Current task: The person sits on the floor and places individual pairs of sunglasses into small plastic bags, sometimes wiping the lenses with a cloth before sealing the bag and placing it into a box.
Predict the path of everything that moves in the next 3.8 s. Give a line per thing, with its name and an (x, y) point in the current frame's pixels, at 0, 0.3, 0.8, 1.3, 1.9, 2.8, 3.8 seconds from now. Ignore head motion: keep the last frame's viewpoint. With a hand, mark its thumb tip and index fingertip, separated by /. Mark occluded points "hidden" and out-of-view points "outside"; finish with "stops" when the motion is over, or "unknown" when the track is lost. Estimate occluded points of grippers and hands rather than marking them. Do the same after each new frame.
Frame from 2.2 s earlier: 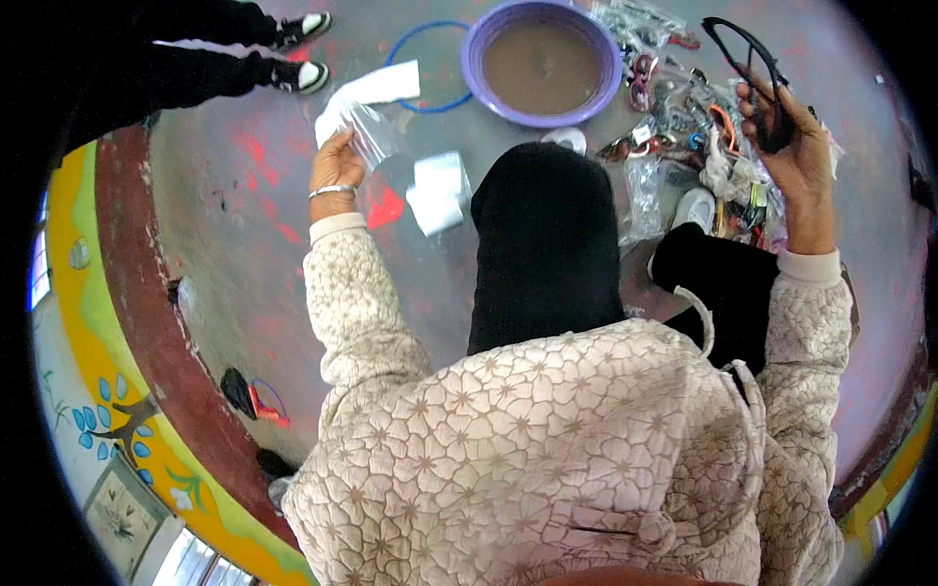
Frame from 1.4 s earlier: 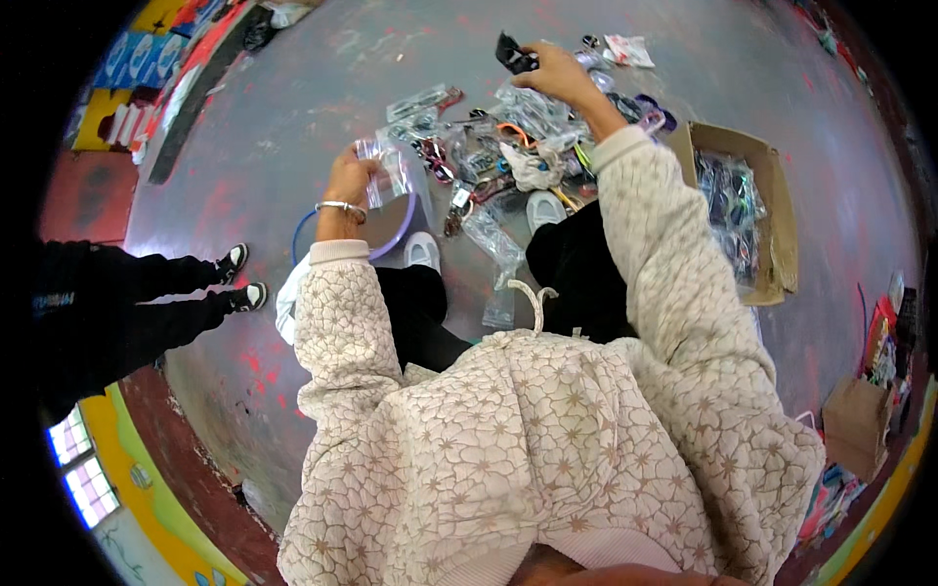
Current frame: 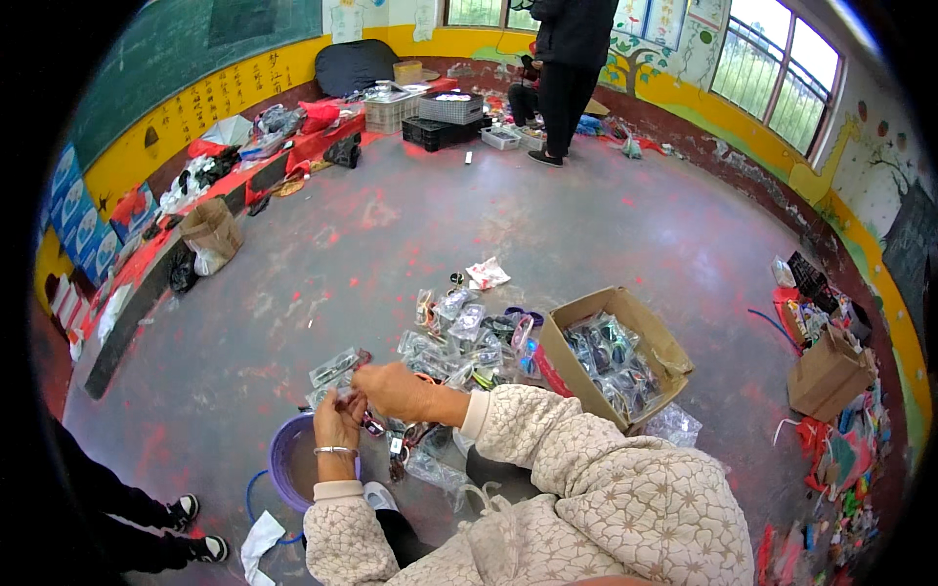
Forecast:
clear plastic zip bag: (346, 393) (353, 389) (364, 426) (365, 417) (377, 412) (373, 415) (356, 396)
left hand: (330, 384)/(344, 385) (348, 394)/(337, 380) (344, 390)/(348, 393) (334, 390)/(336, 393) (334, 390)/(340, 392) (338, 386)/(340, 385) (346, 391)/(352, 398)
right hand: (363, 395)/(359, 384) (371, 365)/(373, 374) (371, 381)/(370, 384) (370, 372)/(369, 377) (366, 381)/(366, 376) (368, 377)/(372, 375) (357, 385)/(364, 388)

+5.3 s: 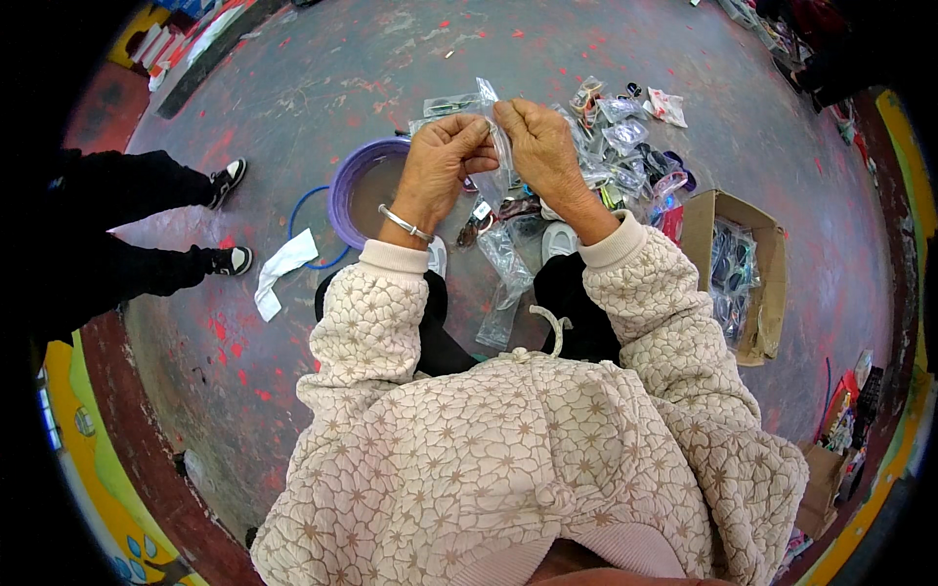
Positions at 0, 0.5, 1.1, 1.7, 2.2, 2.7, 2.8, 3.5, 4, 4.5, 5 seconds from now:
clear plastic zip bag: (491, 144) (481, 123) (469, 115) (475, 118) (479, 125) (472, 118) (494, 129) (440, 141) (158, 101) (408, 139) (436, 154)
left hand: (479, 121)/(489, 127) (479, 128)/(481, 131) (481, 128)/(481, 135) (485, 134)/(487, 141) (480, 124)/(488, 146) (479, 126)/(481, 149) (479, 133)/(480, 155) (432, 155)/(437, 120) (188, 89)/(184, 101) (396, 151)/(369, 118) (434, 174)/(423, 146)
right hand: (499, 106)/(505, 120) (488, 116)/(500, 120) (484, 131)/(489, 132) (498, 126)/(503, 130) (493, 131)/(497, 126) (496, 125)/(504, 122) (513, 108)/(521, 107) (467, 136)/(474, 124) (499, 94)/(496, 100) (600, 138)/(601, 142) (556, 207)/(561, 198)

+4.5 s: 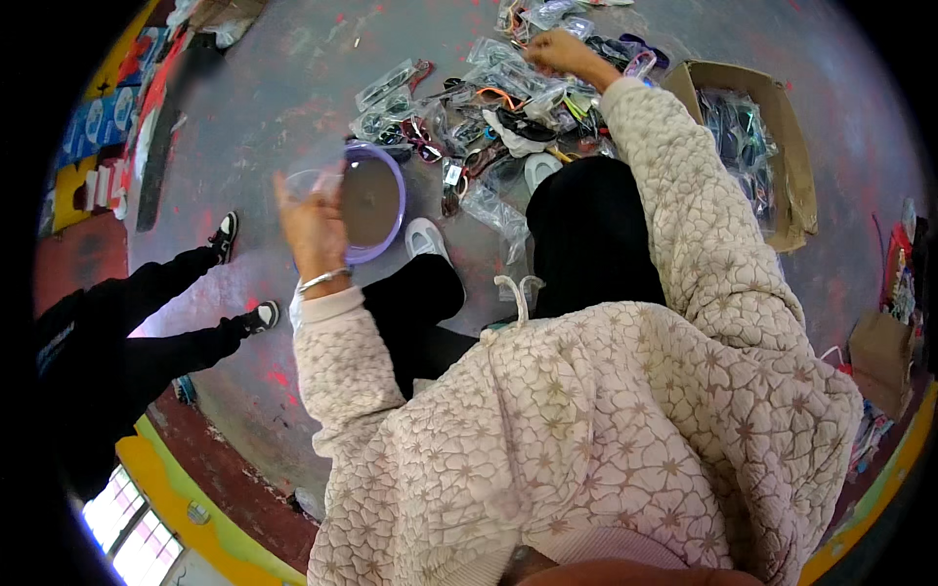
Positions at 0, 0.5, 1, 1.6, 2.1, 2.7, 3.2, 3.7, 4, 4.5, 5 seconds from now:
black sunglasses: hidden (509, 124) (522, 100) (528, 101) (528, 101) (528, 101) (528, 101) (524, 95) (500, 41) (308, 131) (306, 109)
clear plastic zip bag: (318, 173) (354, 169) (363, 165) (350, 176) (350, 180) (364, 172) (368, 170) (354, 163) (314, 148) (275, 140) (264, 109)
crumpled white wiping cloth: (516, 133) (516, 133) (516, 133) (491, 127) (505, 137) (506, 134) (509, 140) (521, 144) (521, 144) hidden hidden
left hand: (311, 193)/(276, 176) (357, 191)/(341, 166) (360, 188)/(339, 168) (355, 197)/(319, 181) (355, 203)/(324, 184) (363, 196)/(334, 175) (367, 194)/(337, 172) (363, 183)/(319, 163) (331, 164)/(276, 161) (302, 139)/(241, 152) (323, 128)/(234, 140)
right hand: (519, 57)/(524, 61) (521, 140)/(522, 129) (526, 102)/(531, 102) (497, 152)/(493, 136) (517, 123)/(523, 118) (511, 145)/(512, 141) (509, 121)/(511, 121) (540, 99)/(544, 86) (508, 37)/(499, 33) (325, 120)/(324, 93) (323, 121)/(317, 85)

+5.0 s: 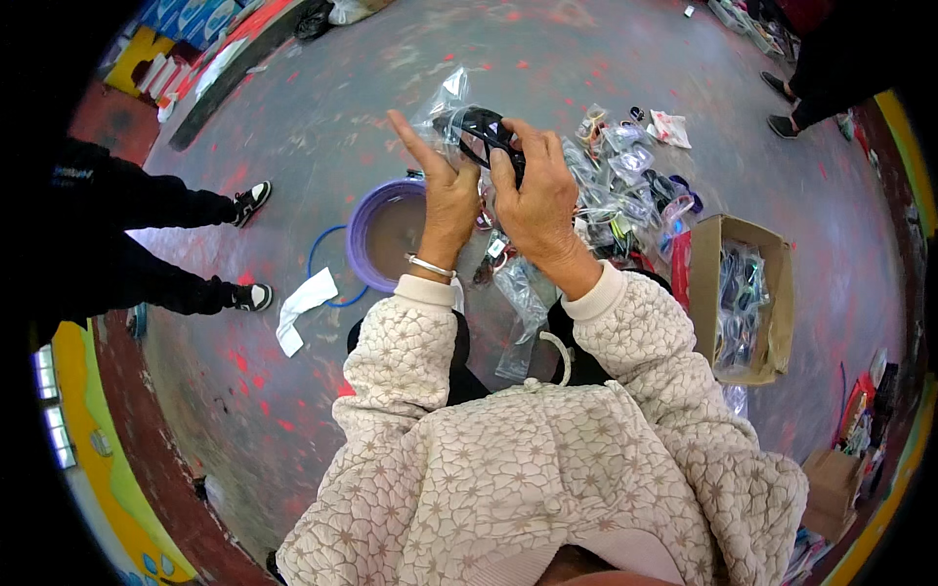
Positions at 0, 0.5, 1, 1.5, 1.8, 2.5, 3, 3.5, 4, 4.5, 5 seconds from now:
black sunglasses: (485, 136) (473, 155) (471, 139) (460, 171) (455, 172) (454, 132) (463, 114) (429, 113) (448, 107) (466, 127) (473, 145)
clear plastic zip bag: (444, 110) (459, 122) (458, 124) (447, 162) (441, 145) (445, 118) (446, 100) (408, 92) (430, 78) (453, 119) (475, 156)
left hand: (483, 159)/(398, 115) (445, 133)/(408, 102) (457, 145)/(481, 121) (417, 143)/(448, 138) (427, 143)/(464, 133) (494, 165)/(501, 151) (476, 143)/(427, 115) (433, 152)/(430, 146) (464, 137)/(445, 133) (475, 163)/(472, 173) (506, 183)/(508, 187)
right hand: (500, 157)/(510, 126) (481, 183)/(494, 143) (481, 167)/(490, 134) (485, 174)/(502, 131) (488, 197)/(493, 179) (499, 176)/(494, 136) (497, 139)/(500, 125) (467, 144)/(476, 126) (496, 152)/(505, 129) (501, 152)/(510, 128) (512, 150)/(508, 134)

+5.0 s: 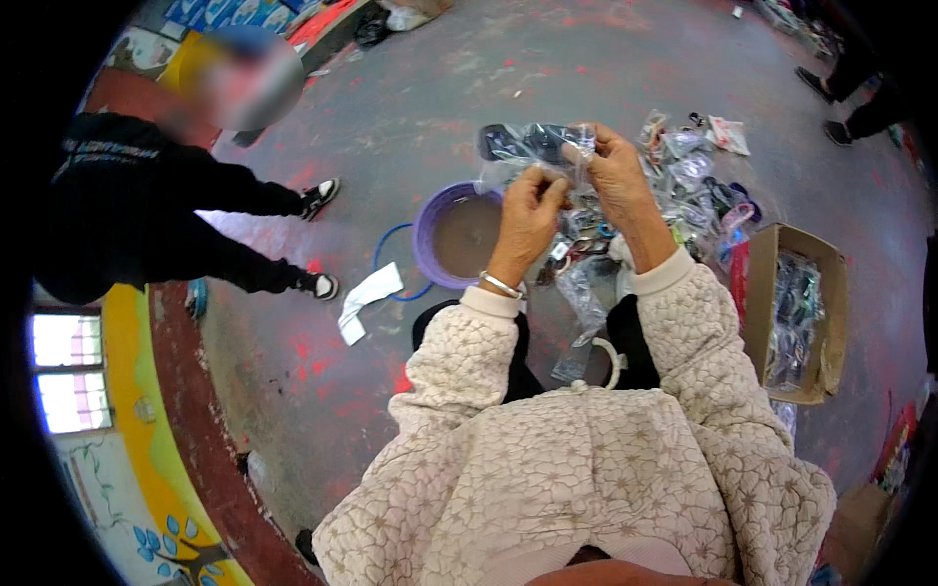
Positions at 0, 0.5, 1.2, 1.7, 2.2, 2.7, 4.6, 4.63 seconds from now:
black sunglasses: (531, 144) (489, 158) (549, 172) (583, 204) (546, 182) (555, 180) (535, 237) (535, 237)
clear plastic zip bag: (532, 154) (489, 158) (547, 168) (584, 197) (538, 170) (549, 175) (535, 227) (535, 226)
left hand: (562, 180)/(564, 184) (502, 161)/(516, 140) (502, 163)/(536, 166) (586, 228)/(581, 187) (561, 183)/(560, 162) (524, 153)/(532, 137) (508, 159)/(519, 191) (506, 159)/(518, 191)
right hand: (567, 148)/(563, 134) (553, 164)/(544, 148) (580, 142)/(562, 135) (573, 171)/(554, 158) (567, 161)/(558, 146) (576, 143)/(570, 143) (552, 196)/(549, 189) (550, 195)/(548, 189)

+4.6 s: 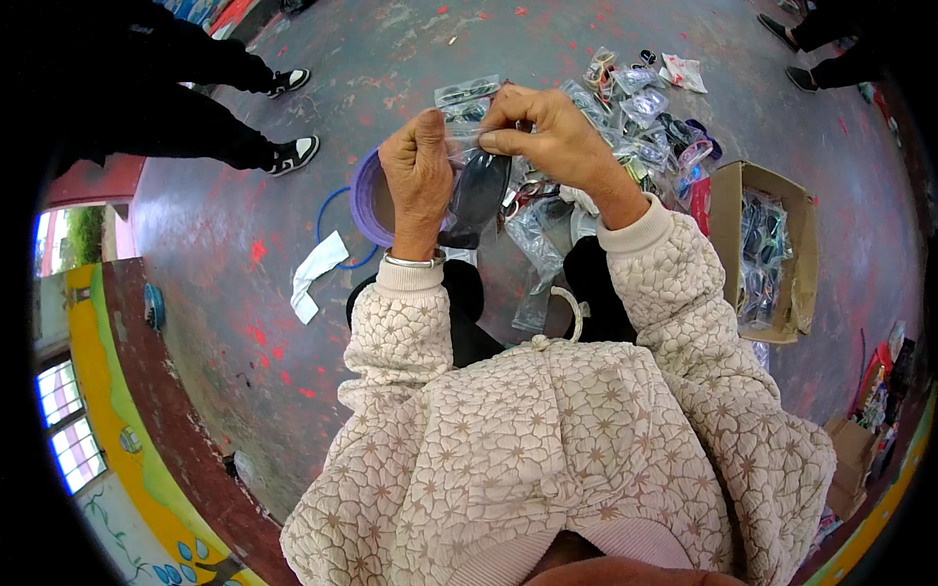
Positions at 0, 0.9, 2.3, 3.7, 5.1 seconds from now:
black sunglasses: (475, 193) (462, 155) (467, 166) (513, 144) (509, 118)
clear plastic zip bag: (473, 182) (461, 148) (467, 158) (512, 140) (509, 117)
left hand: (431, 110)/(450, 144) (439, 109)/(449, 111) (421, 110)/(444, 120) (485, 158)/(524, 122) (441, 118)/(461, 117)
right hand: (488, 144)/(485, 138) (493, 115)/(490, 99) (504, 103)/(508, 109) (525, 75)/(528, 74) (555, 49)/(559, 54)

